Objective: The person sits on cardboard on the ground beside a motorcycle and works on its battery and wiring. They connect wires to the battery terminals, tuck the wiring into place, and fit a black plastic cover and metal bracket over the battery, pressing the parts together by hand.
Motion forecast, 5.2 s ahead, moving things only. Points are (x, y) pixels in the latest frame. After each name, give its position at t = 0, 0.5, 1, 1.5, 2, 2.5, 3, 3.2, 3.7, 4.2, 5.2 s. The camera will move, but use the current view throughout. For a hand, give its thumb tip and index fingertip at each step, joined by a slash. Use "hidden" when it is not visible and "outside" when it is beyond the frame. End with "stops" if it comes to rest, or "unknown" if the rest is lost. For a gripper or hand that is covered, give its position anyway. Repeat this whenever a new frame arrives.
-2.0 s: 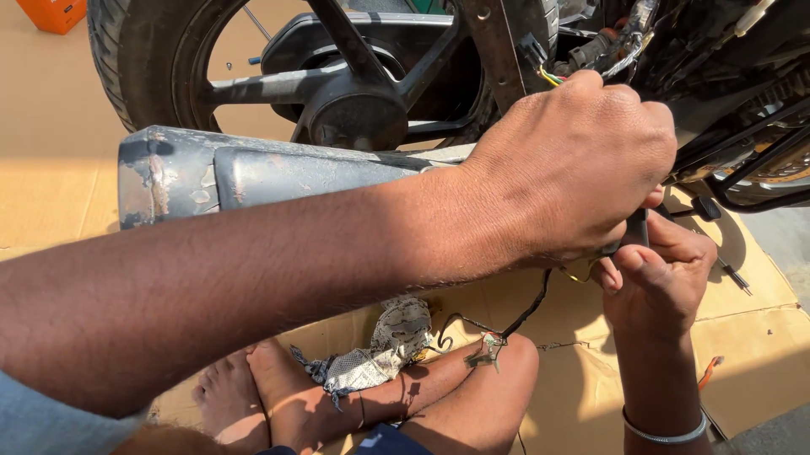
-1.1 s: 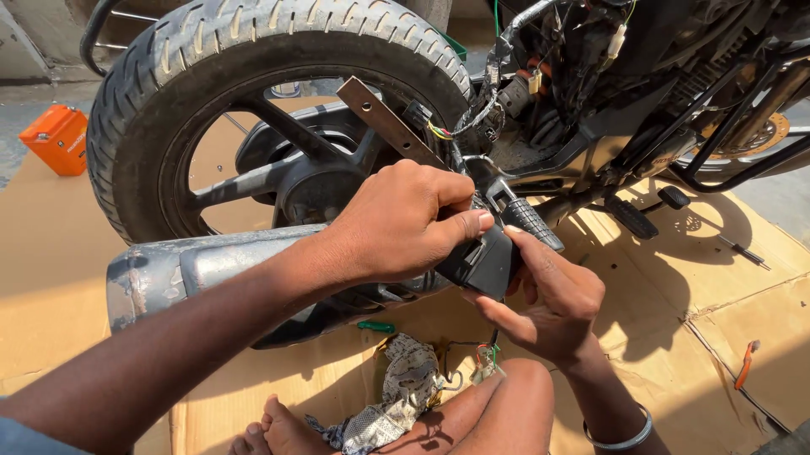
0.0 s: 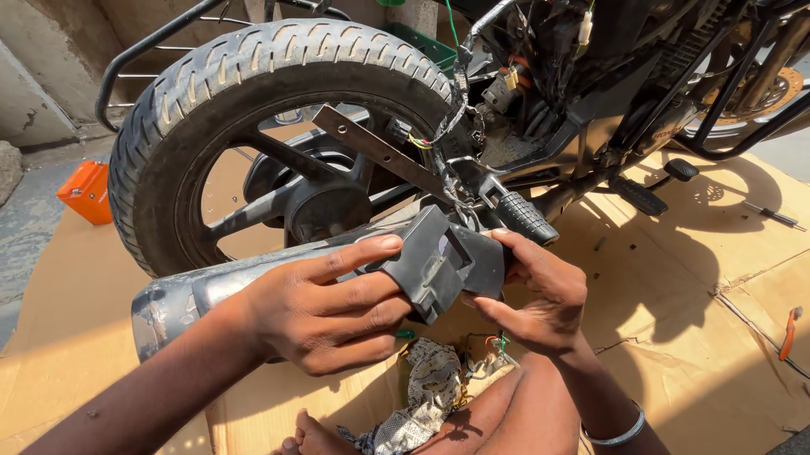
black wired ignition module (CDI box): (480, 262) (479, 264) (475, 253) (464, 170) outside outside outside outside outside outside (481, 260)
black rubber holder sleeve: (428, 263) (434, 262) (418, 254) (369, 206) outside outside outside outside outside (313, 12) (387, 253)
left hand: (384, 334)/(367, 326) (423, 318)/(382, 308) (397, 299)/(384, 289) (337, 245)/(280, 255) outside outside outside outside outside (287, 63)/(258, 70) (382, 322)/(321, 310)
right hand: (475, 289)/(495, 227) (468, 293)/(487, 227) (466, 279)/(487, 216) (435, 212)/(481, 112) outside outside outside outside outside (382, 53)/outside (476, 285)/(516, 231)

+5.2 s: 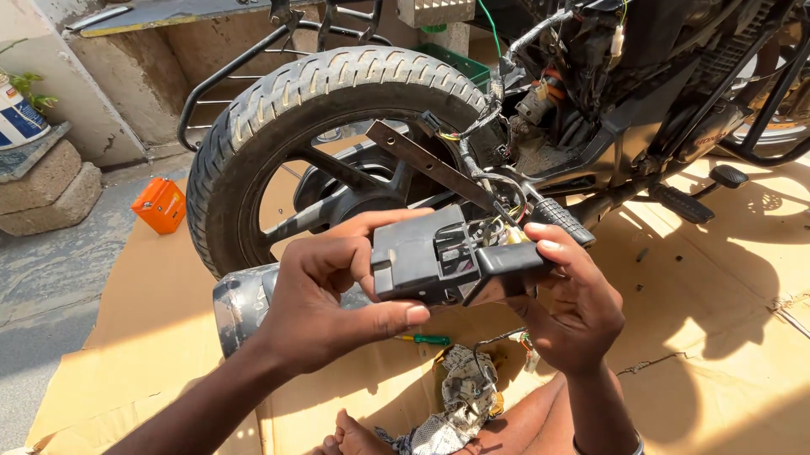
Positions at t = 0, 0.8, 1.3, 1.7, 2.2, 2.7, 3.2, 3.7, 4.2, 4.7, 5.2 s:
black wired ignition module (CDI box): (510, 268) (490, 298) (499, 295) (468, 278) (469, 301) (469, 309) (474, 311) (476, 321) (462, 324) (462, 313) (464, 309)
black rubber holder sleeve: (420, 257) (490, 267) (480, 263) (424, 232) (452, 258) (454, 256) (465, 280) (465, 285) (460, 290) (461, 273) (443, 274)
left hand: (415, 319)/(361, 306) (478, 287)/(478, 241) (465, 249)/(459, 256) (400, 221)/(409, 228) (445, 253)/(435, 244) (453, 264)/(431, 247) (462, 301)/(486, 251) (468, 306)/(473, 245) (469, 342)/(480, 254) (464, 346)/(471, 253) (416, 272)/(436, 264)
right hand: (505, 292)/(544, 241) (463, 302)/(490, 273) (467, 293)/(503, 246) (479, 293)/(498, 258) (487, 311)/(503, 276) (486, 316)/(503, 284) (480, 317)/(498, 287) (481, 323)/(493, 302) (479, 325)/(492, 305) (487, 318)/(498, 286) (479, 318)/(498, 286)

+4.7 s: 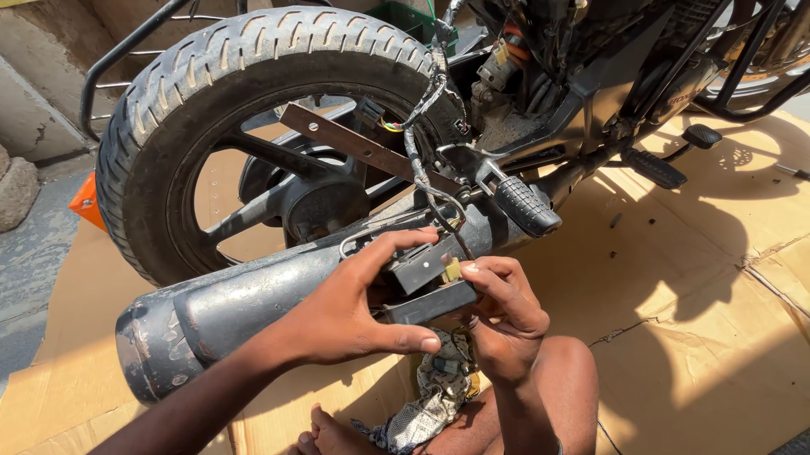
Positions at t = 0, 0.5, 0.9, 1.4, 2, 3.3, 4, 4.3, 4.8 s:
black wired ignition module (CDI box): (432, 303) (433, 300) (430, 298) (442, 294) (396, 270) (447, 267) (450, 267) stops
black rubber holder sleeve: (424, 264) (404, 266) (373, 271) (342, 347) (426, 298) (496, 295) (457, 332) (456, 325) (450, 330)
left hand: (431, 346)/(434, 240) (372, 268)/(397, 255) (343, 249)/(379, 253) (354, 356)/(364, 306) (410, 273)/(389, 257) (452, 290)/(443, 262) (437, 277)/(441, 264) (438, 280)/(443, 272) (441, 276)/(448, 259)
right hand: (459, 305)/(468, 272) (450, 307)/(467, 272) (446, 304)/(464, 270) (460, 304)/(479, 271) (437, 313)/(445, 277) (478, 332)/(494, 330) (428, 365)/(441, 358) (424, 365)/(456, 349) (425, 365)/(489, 322)

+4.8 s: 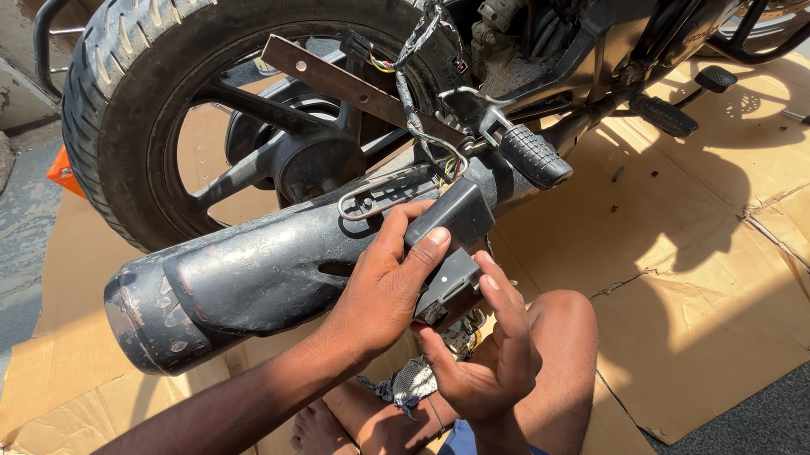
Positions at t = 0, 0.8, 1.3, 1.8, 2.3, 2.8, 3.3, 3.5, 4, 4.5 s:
black wired ignition module (CDI box): (453, 220) (454, 222) (451, 224) (460, 235) (467, 238) (461, 231) (471, 239) (475, 235) (462, 249) (481, 247)
black rubber holder sleeve: (449, 288) (427, 301) (430, 301) (424, 313) (424, 315) (454, 303) (478, 296) (493, 290) (514, 299) (545, 301)
left hand: (439, 231)/(446, 214) (440, 234)/(448, 216) (431, 234)/(446, 221) (432, 245)/(451, 228) (443, 261)/(464, 230) (450, 265)/(459, 227) (468, 264)/(468, 249) (465, 259)/(457, 251) (475, 273)/(446, 223) (474, 259)/(455, 228)
right hand: (423, 325)/(491, 279) (402, 330)/(448, 291) (394, 328)/(469, 315) (407, 338)/(454, 337) (402, 323)/(442, 329) (450, 337)/(483, 266) (473, 312)/(476, 261) (489, 301)/(500, 261) (527, 311)/(511, 277) (561, 303)/(547, 264)

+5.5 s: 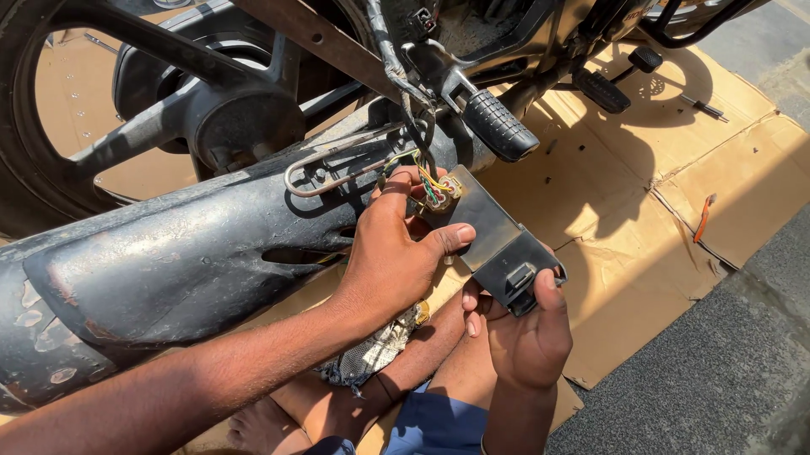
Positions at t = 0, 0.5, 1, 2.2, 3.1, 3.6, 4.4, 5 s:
black wired ignition module (CDI box): (471, 219) (472, 211) (486, 211) (474, 214) (465, 215) (466, 212) (468, 215) (474, 217)
black rubber holder sleeve: (519, 272) (514, 264) (512, 266) (514, 282) (501, 282) stops
left hand: (470, 231)/(444, 185) (467, 227)/(450, 171) (477, 225)/(467, 169) (456, 193)/(456, 173) (454, 196)/(444, 189) (453, 193)/(438, 188) (458, 198)/(447, 188) (465, 216)/(448, 195)
right hand: (562, 271)/(513, 240) (518, 278)/(513, 250) (498, 274)/(506, 253) (505, 288)/(519, 286) (447, 289)/(542, 269) (447, 283)/(550, 245) (445, 289)/(539, 255) (450, 280)/(536, 255)

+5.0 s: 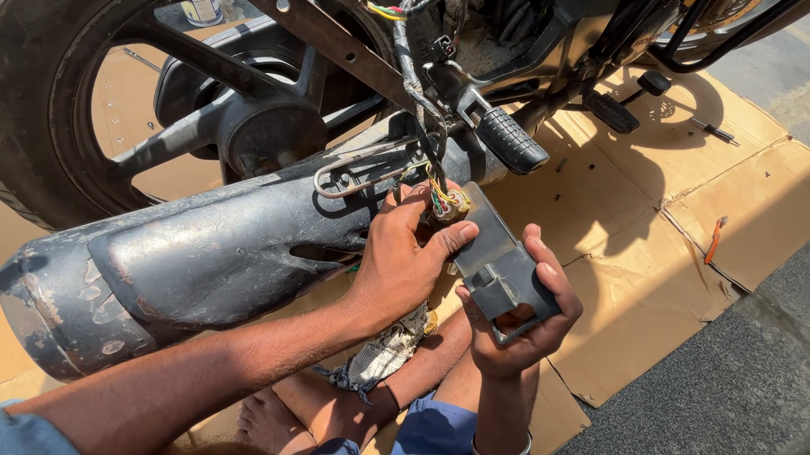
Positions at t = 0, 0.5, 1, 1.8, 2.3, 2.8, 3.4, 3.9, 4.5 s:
black wired ignition module (CDI box): (481, 230) (478, 228) (477, 228) (479, 226) (478, 224) (479, 224) (476, 223) (474, 224) (496, 251)
black rubber holder sleeve: (509, 291) (511, 285) (509, 285) (507, 280) (506, 276) (507, 274) (512, 271) (502, 271) (502, 314)
left hand: (473, 228)/(456, 208) (470, 235)/(454, 203) (469, 238)/(454, 205) (470, 236)/(453, 196) (461, 235)/(452, 198) (460, 230)/(447, 199) (459, 256)/(449, 188) (499, 335)/(447, 191) (505, 362)/(497, 213)
right hand: (456, 290)/(540, 269) (452, 287)/(543, 256) (455, 287)/(540, 257) (457, 297)/(532, 248) (457, 294)/(531, 250) (459, 294)/(533, 247) (460, 288)/(538, 244) (453, 295)/(529, 252) (514, 315)/(531, 252)

